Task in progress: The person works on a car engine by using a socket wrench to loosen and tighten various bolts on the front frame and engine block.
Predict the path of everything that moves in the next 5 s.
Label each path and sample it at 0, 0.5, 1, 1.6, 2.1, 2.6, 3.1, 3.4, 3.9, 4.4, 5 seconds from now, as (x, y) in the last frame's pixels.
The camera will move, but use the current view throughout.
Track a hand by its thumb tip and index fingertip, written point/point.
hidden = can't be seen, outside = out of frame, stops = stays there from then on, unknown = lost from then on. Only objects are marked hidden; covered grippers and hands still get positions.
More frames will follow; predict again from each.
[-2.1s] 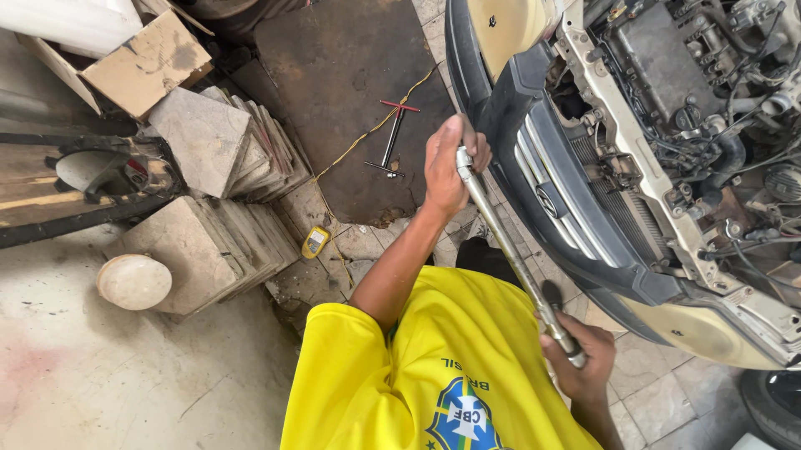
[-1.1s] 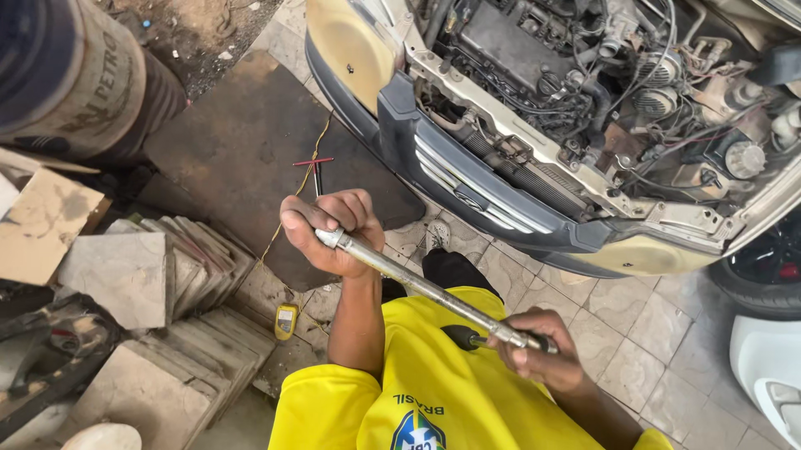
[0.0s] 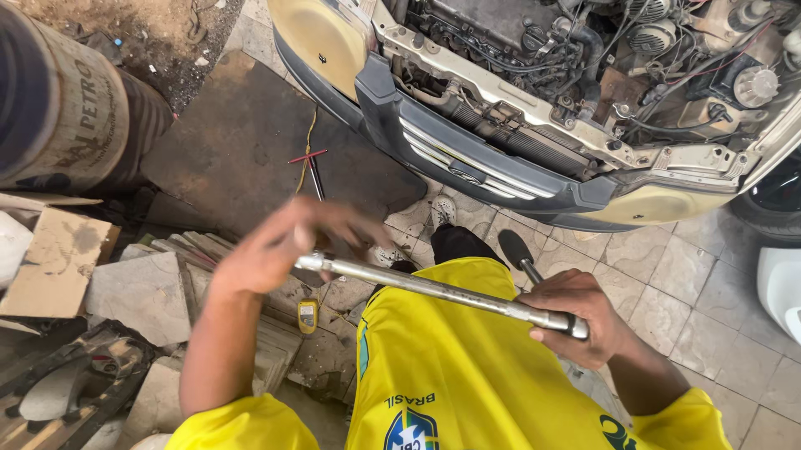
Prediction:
chrome ratchet wrench with black grip and long socket extension: (461, 296) (488, 321) (472, 297) (495, 235) (573, 174) (547, 146) (572, 85) (601, 35) (578, 18) (600, 9) (595, 60)
left hand: (300, 233)/(370, 255) (338, 290)/(383, 310) (289, 209)/(374, 248) (427, 141)/(446, 187) (512, 64)/(529, 117) (490, 58)/(506, 96) (513, 95)/(523, 105) (467, 109)/(473, 116) (424, 111)/(430, 116) (457, 95)/(462, 100) (523, 74)/(525, 78)
right hand: (535, 335)/(513, 305) (557, 358)/(532, 329) (538, 337)/(520, 312) (521, 292)/(510, 269) (609, 267)/(577, 221) (573, 208)/(570, 177) (597, 109)/(606, 100) (597, 40)/(604, 33) (573, 21)/(579, 11) (577, 21)/(579, 10) (597, 21)/(612, 22)

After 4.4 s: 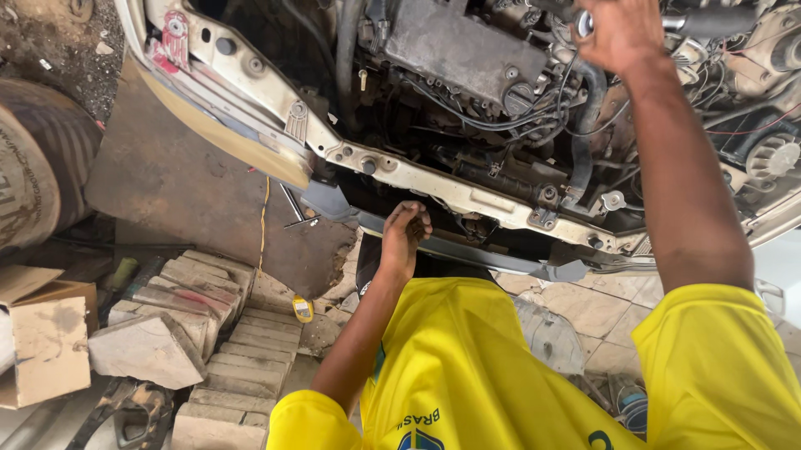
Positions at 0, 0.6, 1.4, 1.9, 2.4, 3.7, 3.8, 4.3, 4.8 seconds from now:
chrome ratchet wrench with black grip and long socket extension: (613, 24) (603, 78) (578, 83) (606, 52) (562, 89) (597, 53) (595, 49) (588, 66) (536, 72)
left hand: (413, 206)/(420, 210) (497, 155)/(501, 160) (517, 122)/(520, 125) (530, 107)/(532, 110) (559, 48)/(552, 23) (584, 27)/(568, 31) (580, 20)/(565, 29) (584, 14)/(561, 34) (594, 5)/(559, 29)
right hand: (578, 42)/(582, 21) (610, 17)/(634, 17) (590, 11)/(603, 23) (592, 35)/(600, 32) (565, 15)/(579, 16) (629, 76)/(657, 42) (631, 78)/(655, 47) (606, 106)/(646, 78) (505, 156)/(530, 143)

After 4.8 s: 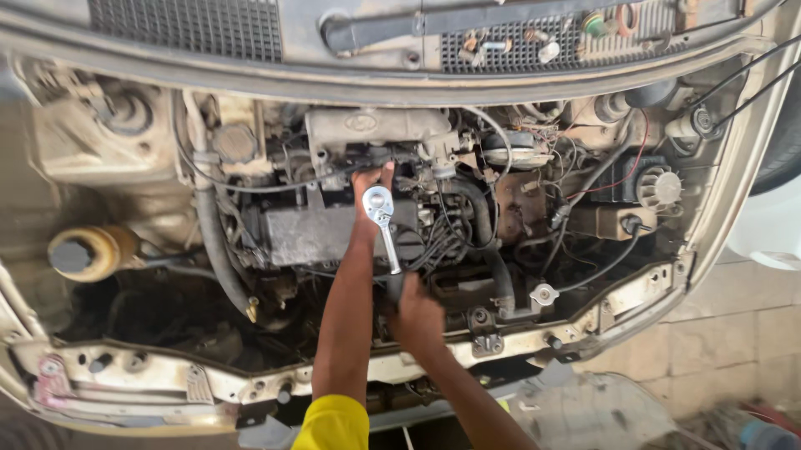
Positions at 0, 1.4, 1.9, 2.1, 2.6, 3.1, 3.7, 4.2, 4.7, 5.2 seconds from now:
chrome ratchet wrench with black grip and long socket extension: (384, 229) (416, 192) (414, 217) (417, 184) (390, 234) (412, 189) (396, 227) (407, 210) (406, 210) (402, 220)
right hand: (401, 304)/(415, 282) (478, 205)/(502, 163) (477, 265)/(484, 226) (493, 182)/(502, 134) (408, 308)/(427, 274) (479, 181)/(491, 137) (436, 293)/(448, 253) (473, 235)/(484, 201) (474, 230)/(472, 196) (453, 267)/(463, 234)

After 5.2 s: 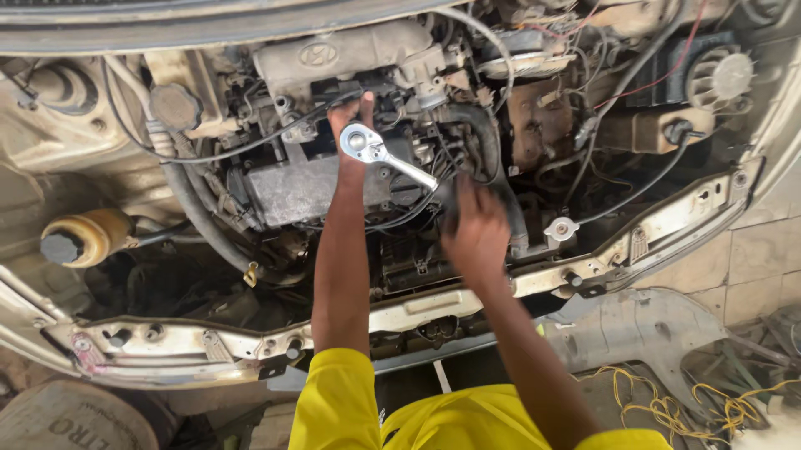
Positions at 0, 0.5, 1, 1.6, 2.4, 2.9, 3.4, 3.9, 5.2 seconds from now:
chrome ratchet wrench with black grip and long socket extension: (389, 159) (401, 127) (394, 166) (398, 128) (406, 146) (404, 167) (408, 154) (389, 176) outside
left hand: (368, 92)/(357, 118) (377, 97)/(369, 123) (373, 90)/(364, 115) (376, 101)/(366, 127) (377, 101)/(372, 120) (379, 98)/(369, 123) (378, 97)/(374, 112) (378, 92)/(373, 112) outside
right hand: (451, 212)/(460, 172) (478, 115)/(467, 72) (442, 217)/(453, 185) (473, 106)/(461, 59) (483, 172)/(479, 120) (457, 211)/(469, 176) (485, 195)/(486, 143) (403, 245)/(420, 224) outside

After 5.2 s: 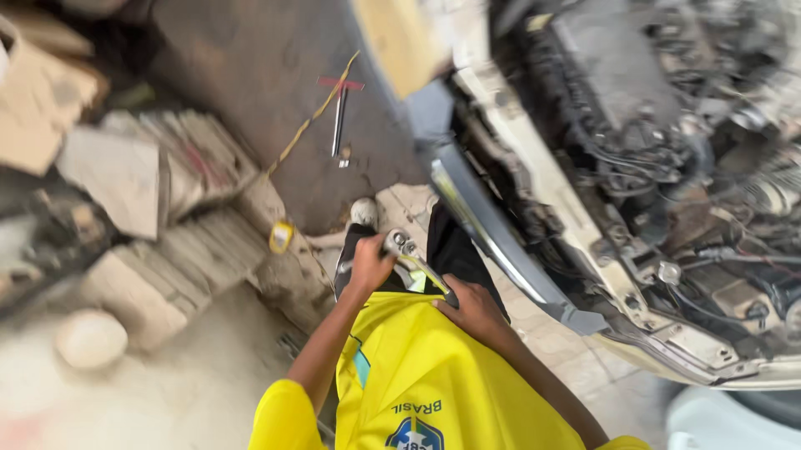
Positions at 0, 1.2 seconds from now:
chrome ratchet wrench with black grip and long socket extension: (413, 260) (381, 141)
left hand: (390, 258)/(390, 244) (347, 266)/(347, 266)
right hand: (432, 304)/(440, 285) (393, 152)/(393, 143)

